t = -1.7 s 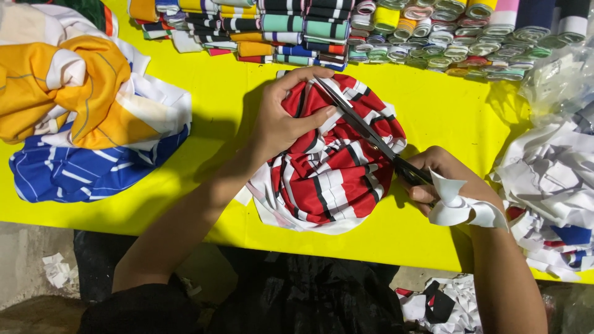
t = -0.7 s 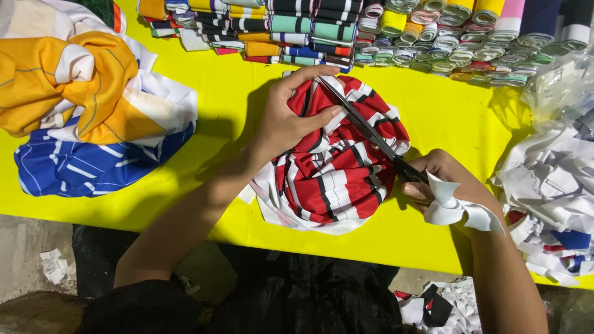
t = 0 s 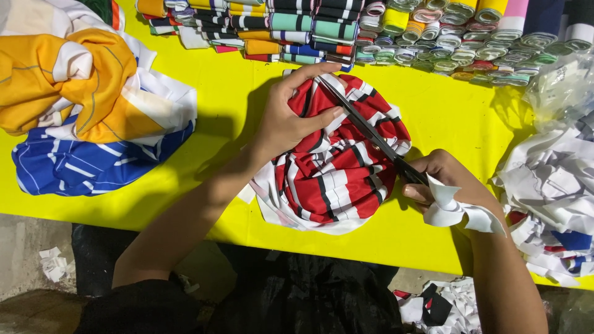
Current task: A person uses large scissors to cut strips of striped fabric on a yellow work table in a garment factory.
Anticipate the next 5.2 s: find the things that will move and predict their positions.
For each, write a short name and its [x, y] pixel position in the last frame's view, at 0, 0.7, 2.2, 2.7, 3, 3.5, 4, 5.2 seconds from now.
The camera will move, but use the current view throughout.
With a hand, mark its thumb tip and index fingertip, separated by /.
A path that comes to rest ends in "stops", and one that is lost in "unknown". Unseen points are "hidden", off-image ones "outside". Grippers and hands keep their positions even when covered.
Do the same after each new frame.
left hand: [341, 111]/[337, 67] [343, 112]/[337, 64] [335, 106]/[335, 57] [335, 106]/[336, 58] [334, 108]/[336, 58] [319, 92]/[315, 66] [327, 103]/[328, 67] [329, 113]/[334, 67]

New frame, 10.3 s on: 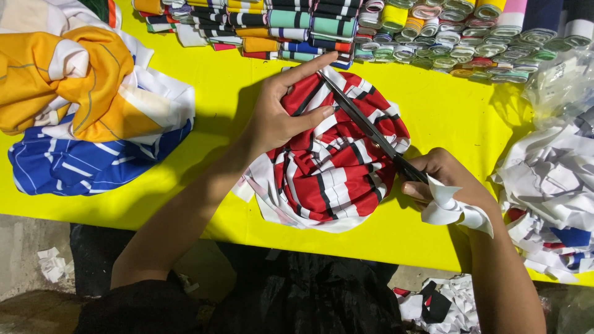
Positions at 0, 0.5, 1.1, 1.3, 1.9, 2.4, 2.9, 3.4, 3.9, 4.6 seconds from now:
large black scissors with white cloth tied on handle: [381, 141] [382, 141] [389, 137] [393, 142] [402, 113] [418, 93] [426, 94] [438, 98] [452, 89] [460, 80]
left hand: [331, 110]/[332, 56] [334, 111]/[332, 54] [308, 91]/[313, 40] [317, 85]/[310, 46] [343, 132]/[353, 111] [349, 137]/[362, 100] [341, 133]/[356, 98] [336, 129]/[347, 87] [337, 123]/[340, 69] [323, 101]/[312, 57]
right hand: [402, 187]/[414, 196] [404, 187]/[414, 196] [415, 187]/[415, 194] [420, 191]/[421, 195] [392, 170]/[396, 166] [362, 154]/[373, 148] [376, 155]/[385, 152] [379, 160]/[392, 144] [386, 152]/[399, 137] [397, 126]/[405, 136]

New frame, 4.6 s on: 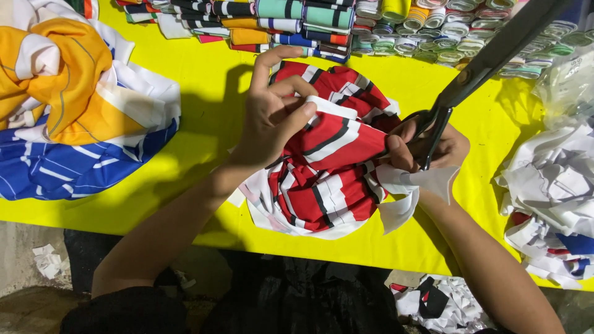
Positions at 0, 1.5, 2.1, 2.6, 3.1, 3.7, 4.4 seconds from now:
large black scissors with white cloth tied on handle: [462, 83] [456, 84] [436, 98] [451, 93] [508, 93] [488, 106] [394, 109]
red, white and black striped fabric: [322, 150] [321, 152] [320, 161] [311, 149] [292, 131] [263, 88] [267, 104]
left hand: [313, 106]/[301, 57] [313, 105]/[312, 65] [345, 145]/[356, 102] [331, 212]/[343, 199] [316, 207]/[307, 201] [223, 102]/[231, 114] [299, 138]/[293, 140]
right hand: [393, 132]/[402, 143] [389, 134]/[398, 143] [363, 145]/[386, 141] [375, 130]/[395, 132] [396, 116]/[417, 119] [393, 137]/[404, 139] [369, 169]/[383, 160]

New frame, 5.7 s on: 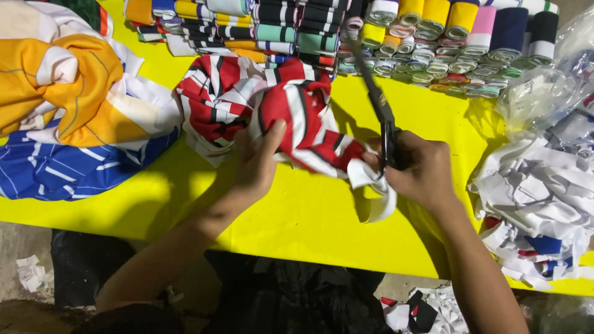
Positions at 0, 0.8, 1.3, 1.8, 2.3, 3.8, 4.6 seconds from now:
large black scissors with white cloth tied on handle: [381, 104] [395, 145] [423, 159] stops
red, white and black striped fabric: [271, 109] [269, 134] [261, 146] [266, 154] [286, 143] [269, 119] [283, 122]
left hand: [285, 123]/[261, 132] [288, 112]/[275, 96] [225, 138]/[235, 129] [244, 151]/[251, 155] [220, 144]/[177, 108] [309, 205]/[249, 148] [270, 176]/[264, 146]
right hand: [367, 161]/[383, 155] [439, 194]/[431, 175] [305, 130]/[310, 113] [305, 201]/[280, 139] [375, 140]/[362, 120] [336, 161]/[325, 141] [326, 177]/[331, 200]

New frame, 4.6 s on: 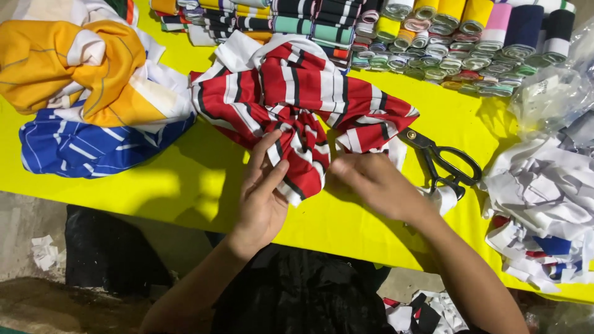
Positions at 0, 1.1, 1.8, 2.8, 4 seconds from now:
large black scissors with white cloth tied on handle: [415, 138] [415, 138] [415, 138] [410, 138] [367, 140]
red, white and black striped fabric: [297, 109] [302, 96] [302, 95] [299, 98] [291, 103]
left hand: [282, 161]/[278, 132] [350, 134]/[350, 106] [346, 130]/[347, 117] [349, 135]/[350, 116] [300, 101]/[293, 69]
right hand: [337, 165]/[340, 189] [361, 130]/[354, 131] [363, 125]/[359, 129] [416, 191]/[437, 180] [405, 205]/[386, 196]

